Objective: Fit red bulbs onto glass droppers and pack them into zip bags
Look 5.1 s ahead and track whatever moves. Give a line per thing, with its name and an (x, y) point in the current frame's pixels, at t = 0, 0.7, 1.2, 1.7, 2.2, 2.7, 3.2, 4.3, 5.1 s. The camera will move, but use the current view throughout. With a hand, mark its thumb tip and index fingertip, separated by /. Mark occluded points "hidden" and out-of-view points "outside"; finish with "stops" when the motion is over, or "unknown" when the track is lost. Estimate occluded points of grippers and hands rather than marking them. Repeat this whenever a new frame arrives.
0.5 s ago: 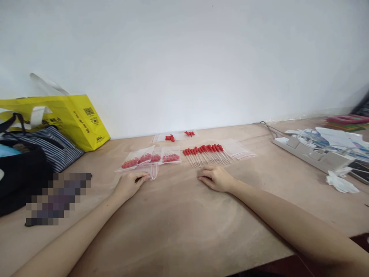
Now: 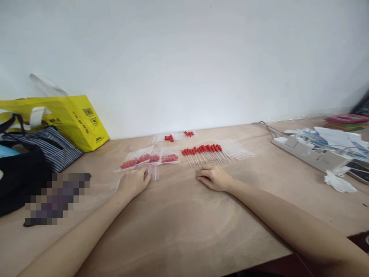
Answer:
clear zip bag with red seal line: (142, 175) (175, 186) (176, 186) (177, 187) (177, 186) (176, 186) (179, 186) (183, 184) (185, 183)
glass dropper with red bulb: (186, 157) (186, 157) (186, 157) (186, 157) (186, 157) (186, 157) (186, 157) (185, 153) (198, 170)
left hand: (149, 173)/(146, 174) (181, 206)/(185, 176) (178, 199)/(180, 176) unknown
right hand: (199, 179)/(199, 180) (198, 181)/(197, 181) (194, 189)/(189, 187) (194, 189)/(191, 188) (193, 192)/(189, 188) (194, 208)/(184, 193) (196, 213)/(183, 199) (181, 151)/(181, 151) (202, 164)/(206, 164)

